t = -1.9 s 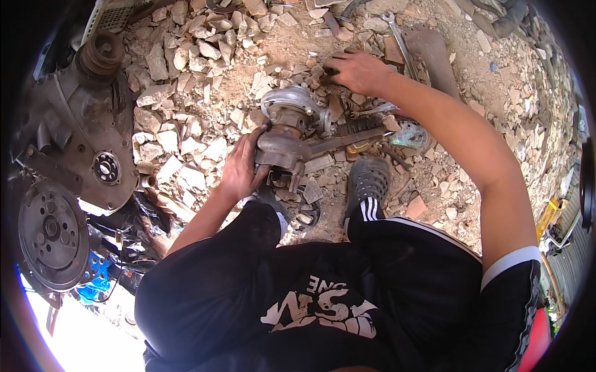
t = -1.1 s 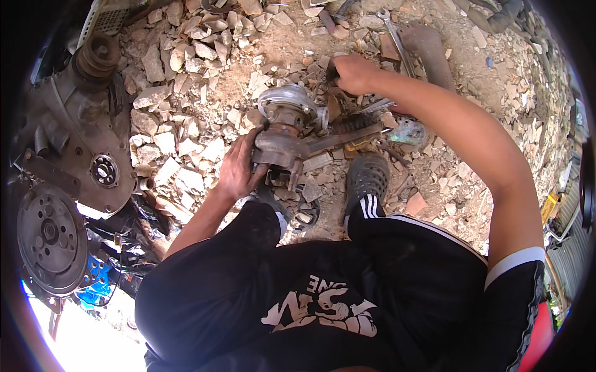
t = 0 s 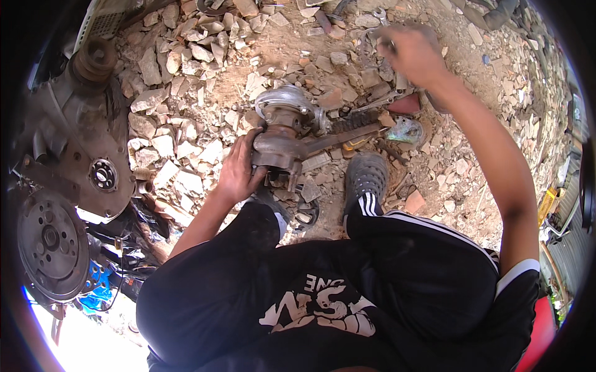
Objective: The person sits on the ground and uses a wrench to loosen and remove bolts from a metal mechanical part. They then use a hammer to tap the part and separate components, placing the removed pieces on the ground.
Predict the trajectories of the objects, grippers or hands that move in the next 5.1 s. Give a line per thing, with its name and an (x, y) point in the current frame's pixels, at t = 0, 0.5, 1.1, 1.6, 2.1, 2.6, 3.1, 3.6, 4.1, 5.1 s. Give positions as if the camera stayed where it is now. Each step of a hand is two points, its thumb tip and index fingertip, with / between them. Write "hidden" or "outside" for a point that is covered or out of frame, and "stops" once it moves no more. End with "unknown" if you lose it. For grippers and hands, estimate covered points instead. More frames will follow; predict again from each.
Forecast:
short black hose: (342, 6) (342, 6) (342, 6) (342, 6) (342, 6) (331, 12) (321, 61) stops
right hand: (382, 48)/(379, 36) (357, 103)/(356, 95) (391, 43)/(394, 36) (380, 41)/(371, 28) (336, 48)/(323, 37) (338, 54)/(336, 45) (335, 47)/(328, 34) (329, 10)/(327, 7) (327, 29)/(329, 18) (333, 85)/(339, 65)

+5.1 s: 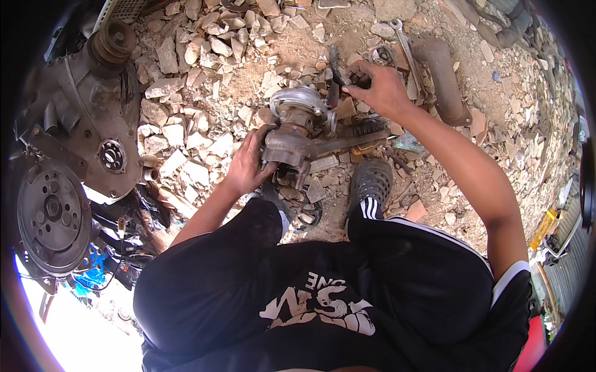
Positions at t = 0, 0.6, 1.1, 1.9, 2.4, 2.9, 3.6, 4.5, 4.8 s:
rusty elbow pipe: (441, 76) (441, 76) (441, 76) (441, 76) (441, 76) (443, 79) (462, 108) (473, 97) (473, 97)
large silver wrench: (409, 58) (409, 58) (409, 58) (409, 58) (409, 58) (409, 58) (409, 58) (430, 61) (429, 62)
flat pale stone shard: (333, 3) (333, 3) (328, 29) stops
right hand: (346, 90)/(352, 72) (354, 28)/(352, 4) (350, 39)/(346, 26) (349, 36)/(350, 18) (354, 35)/(345, 21) (419, 59)/(421, 38) (467, 81)/(476, 65) (429, 80)/(435, 65) (424, 78)/(430, 57)

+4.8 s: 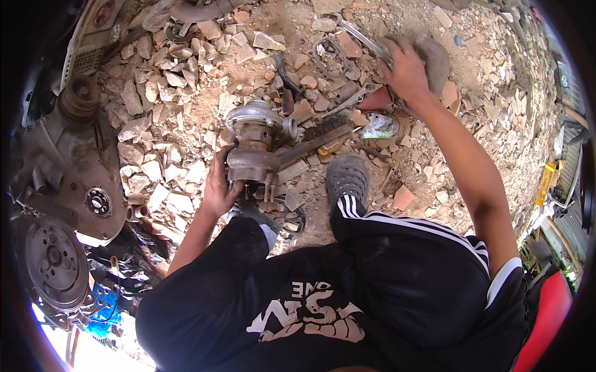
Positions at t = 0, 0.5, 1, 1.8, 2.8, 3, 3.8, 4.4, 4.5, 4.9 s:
short black hose: (284, 73) (284, 73) (284, 73) (284, 73) (288, 73) (308, 60) (300, 58) (291, 55) stops
right hand: (380, 60)/(381, 37) (341, 62)/(338, 35) (375, 45)/(379, 27) (367, 74)/(356, 57) (320, 98)/(304, 84) (326, 89)/(317, 73) (287, 68)/(273, 62) (256, 73)/(238, 66) (258, 74)/(241, 70) (279, 59)/(266, 47)

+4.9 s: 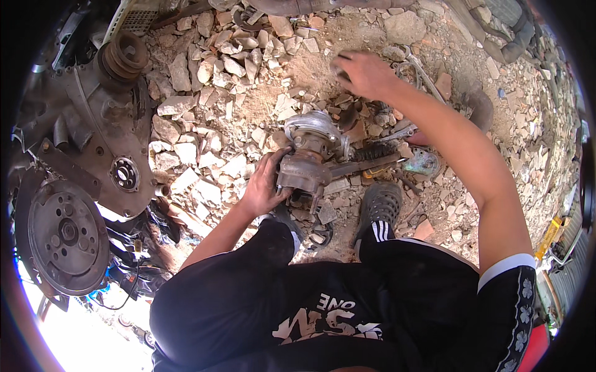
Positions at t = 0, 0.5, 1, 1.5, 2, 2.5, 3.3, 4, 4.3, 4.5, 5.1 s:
metal turbocharger: (307, 159) (308, 160) (310, 162) (308, 162) (310, 158) (310, 158) (307, 158) (308, 158) (307, 159) (308, 156) (299, 130)
rusty exhaust manifold with flanges: (312, 5) (327, 2) outside outside stops
left hand: (289, 191)/(286, 147) (291, 194)/(284, 152) (295, 197)/(283, 154) (290, 196)/(281, 154) (295, 186)/(285, 148) (295, 189)/(285, 149) (292, 189)/(281, 149) (293, 190)/(283, 150) (293, 189)/(284, 149) (293, 187)/(283, 146) (281, 121)/(273, 100)
right hand: (344, 75)/(334, 60) (303, 10)/outside outside outside (314, 7)/(295, 1) (312, 29)/(293, 14) (307, 82)/(298, 69) (337, 88)/(327, 82) (371, 135)/(357, 114) (337, 184)/(339, 134) (317, 135)/(332, 102)

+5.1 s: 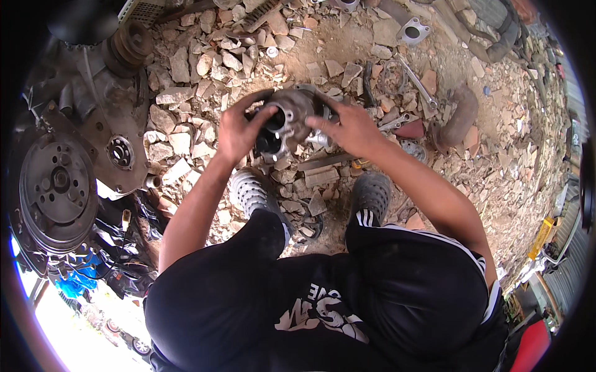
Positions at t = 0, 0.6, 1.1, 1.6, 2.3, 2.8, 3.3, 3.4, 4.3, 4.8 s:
metal turbocharger: (291, 119) (275, 103) (268, 97) stops
short reddish-brown piece: (340, 109) (342, 109) (349, 114) (358, 122) stops
left hand: (275, 110)/(268, 91) (224, 114)/(230, 99) (229, 129)/(220, 108) (240, 137)/(222, 113) (245, 135)/(222, 112) (250, 145)/(229, 121) (258, 152)/(235, 128) (259, 155)/(235, 131) (262, 177)/(249, 148) (261, 176)/(249, 150)
right hand: (309, 121)/(323, 95) (353, 118)/(357, 102) (350, 135)/(343, 122) (324, 137)/(316, 130) (312, 140)/(306, 135) (321, 136)/(313, 130) (308, 127)/(306, 112) (315, 113)/(319, 100) (371, 114)/(373, 97) (389, 110)/(392, 96)

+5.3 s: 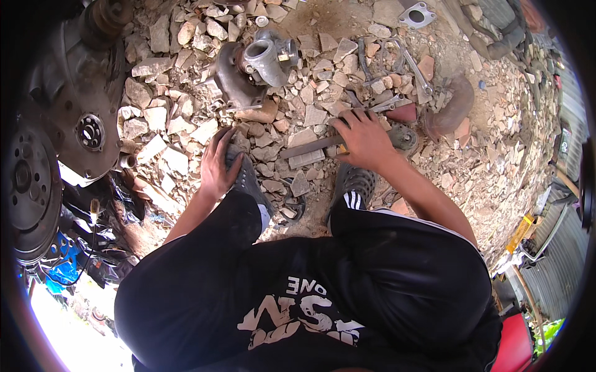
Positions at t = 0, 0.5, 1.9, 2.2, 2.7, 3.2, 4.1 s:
wooden-handled wire brush: (326, 142) (337, 86) stops
right hand: (338, 150)/(337, 122) (352, 117)/(352, 100) (312, 174)/(312, 170) (311, 174)/(310, 169) (314, 174)/(309, 169) (318, 173)/(314, 167) (328, 50)/(331, 45)

